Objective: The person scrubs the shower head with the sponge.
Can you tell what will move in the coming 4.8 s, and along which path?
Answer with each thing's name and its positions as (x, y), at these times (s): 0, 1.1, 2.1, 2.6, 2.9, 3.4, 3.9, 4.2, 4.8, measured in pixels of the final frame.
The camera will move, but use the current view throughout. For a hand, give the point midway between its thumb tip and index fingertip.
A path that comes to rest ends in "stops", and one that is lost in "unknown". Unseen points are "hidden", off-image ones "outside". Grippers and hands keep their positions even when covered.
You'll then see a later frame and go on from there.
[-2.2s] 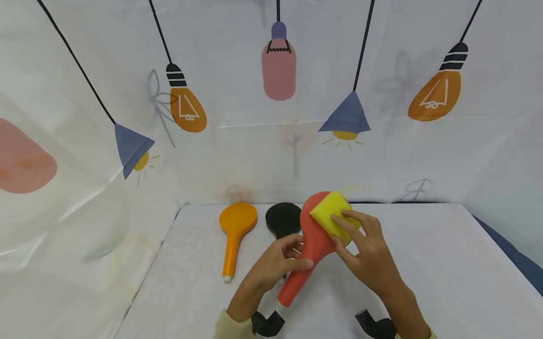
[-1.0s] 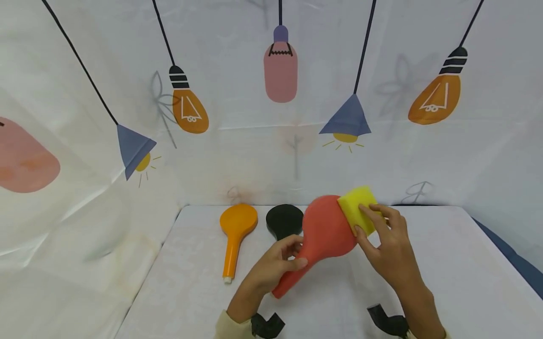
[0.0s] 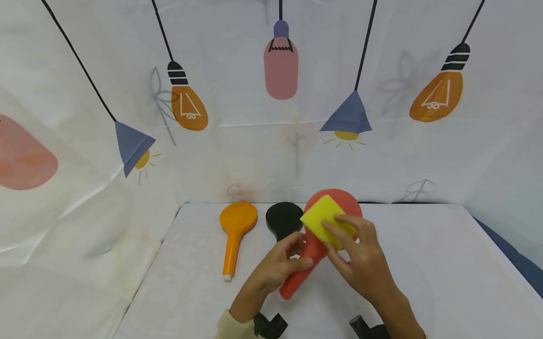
coral red shower head: (321, 235) (321, 231) (299, 216) (299, 210) (309, 228) (310, 226) (305, 217) (312, 229) (321, 230)
yellow sponge: (327, 221) (309, 236) (304, 231) (297, 244) (341, 217) (353, 216) (332, 227) (361, 218) (376, 210)
left hand: (315, 253) (311, 252) (293, 238) (291, 239) (304, 245) (306, 248) (304, 242) (308, 249) (309, 246)
right hand: (330, 238) (317, 251) (310, 252) (306, 263) (349, 238) (356, 235) (336, 245) (369, 226) (385, 216)

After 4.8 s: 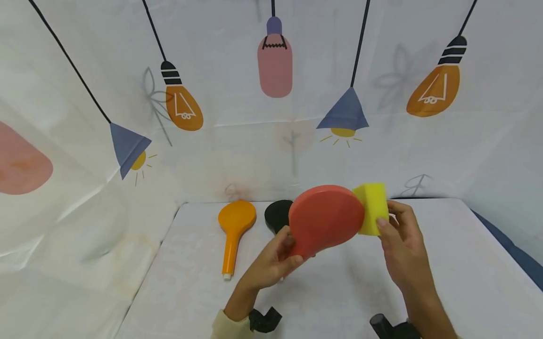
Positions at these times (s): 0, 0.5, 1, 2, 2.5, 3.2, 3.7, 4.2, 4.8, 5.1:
coral red shower head: (318, 229) (314, 227) (325, 244) (329, 245) (327, 247) (315, 237) (299, 225) (299, 223) (325, 245) (322, 241)
yellow sponge: (372, 208) (361, 219) (374, 212) (369, 212) (368, 211) (358, 213) (319, 227) (325, 226) (363, 206) (348, 210)
left hand: (306, 245) (303, 243) (312, 260) (316, 262) (312, 249) (311, 252) (304, 244) (303, 238) (323, 257) (321, 256)
right hand: (382, 214) (370, 217) (387, 214) (375, 222) (376, 221) (363, 229) (327, 248) (333, 247) (364, 219) (349, 227)

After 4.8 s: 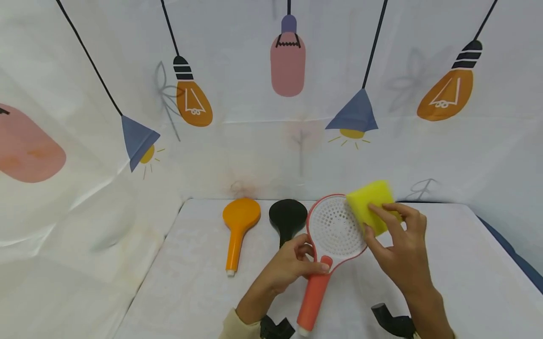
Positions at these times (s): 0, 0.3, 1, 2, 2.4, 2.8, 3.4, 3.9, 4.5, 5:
coral red shower head: (332, 245) (328, 241) (318, 233) (330, 239) (332, 255) (343, 257) (336, 245) (327, 237) (313, 233) (303, 225)
yellow sponge: (372, 207) (357, 211) (337, 223) (321, 234) (337, 222) (374, 207) (322, 238) (339, 235) (345, 223) (313, 252)
left hand: (329, 257) (326, 256) (317, 245) (326, 255) (332, 266) (339, 272) (336, 268) (325, 246) (311, 235) (289, 220)
right hand: (373, 220) (357, 228) (342, 237) (325, 251) (341, 236) (375, 221) (330, 255) (346, 253) (347, 241) (319, 272)

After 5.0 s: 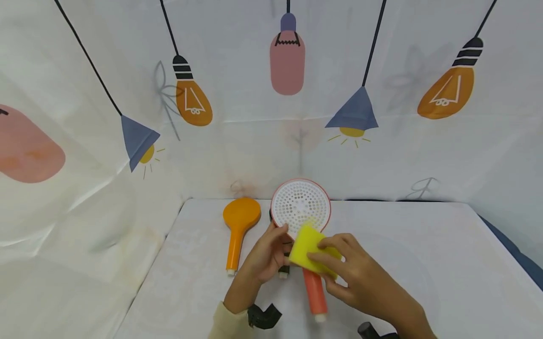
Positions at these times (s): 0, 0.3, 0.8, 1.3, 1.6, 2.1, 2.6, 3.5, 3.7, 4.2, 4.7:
coral red shower head: (303, 224) (303, 226) (313, 227) (302, 224) (293, 218) (294, 218) (302, 227) (281, 215) (283, 216) (292, 215) (291, 216)
yellow sponge: (313, 251) (308, 288) (310, 257) (311, 283) (314, 297) (314, 278) (322, 231) (307, 294) (307, 280) (309, 245) (310, 240)
left hand: (289, 219) (289, 218) (291, 220) (284, 213) (275, 210) (277, 213) (286, 218) (273, 215) (281, 219) (292, 224) (298, 229)
right hand: (320, 271) (315, 305) (317, 275) (320, 302) (328, 318) (325, 295) (328, 252) (322, 309) (321, 298) (322, 266) (323, 262)

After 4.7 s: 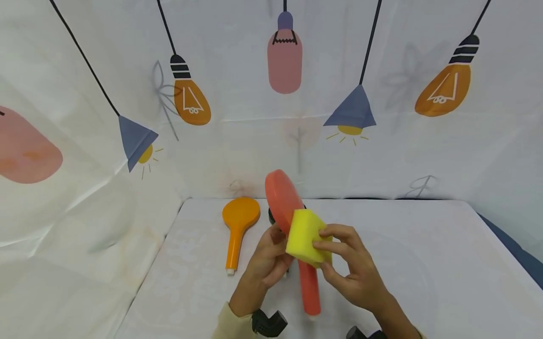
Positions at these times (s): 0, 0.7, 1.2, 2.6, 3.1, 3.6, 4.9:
coral red shower head: (289, 214) (279, 215) (291, 219) (278, 213) (290, 217) (304, 220) (307, 222)
yellow sponge: (308, 237) (300, 274) (303, 265) (307, 291) (307, 267) (315, 236) (362, 250)
left hand: (296, 227) (279, 216) (285, 224) (271, 217) (282, 222) (297, 228) (300, 225)
right hand: (321, 259) (313, 290) (315, 285) (322, 310) (321, 286) (323, 257) (370, 270)

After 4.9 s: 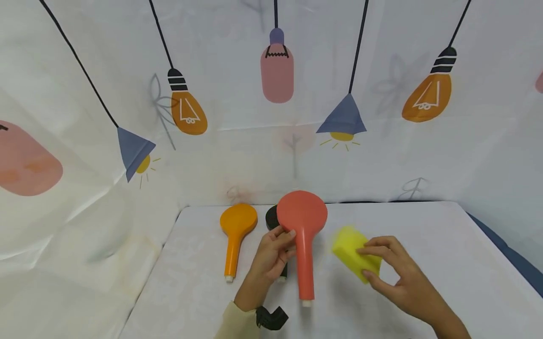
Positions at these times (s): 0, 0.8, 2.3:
coral red shower head: (303, 226) (328, 228) (337, 230)
yellow sponge: (356, 252) (388, 248) (392, 255)
left hand: (296, 229) (323, 228) (333, 232)
right hand: (364, 271) (393, 258) (398, 265)

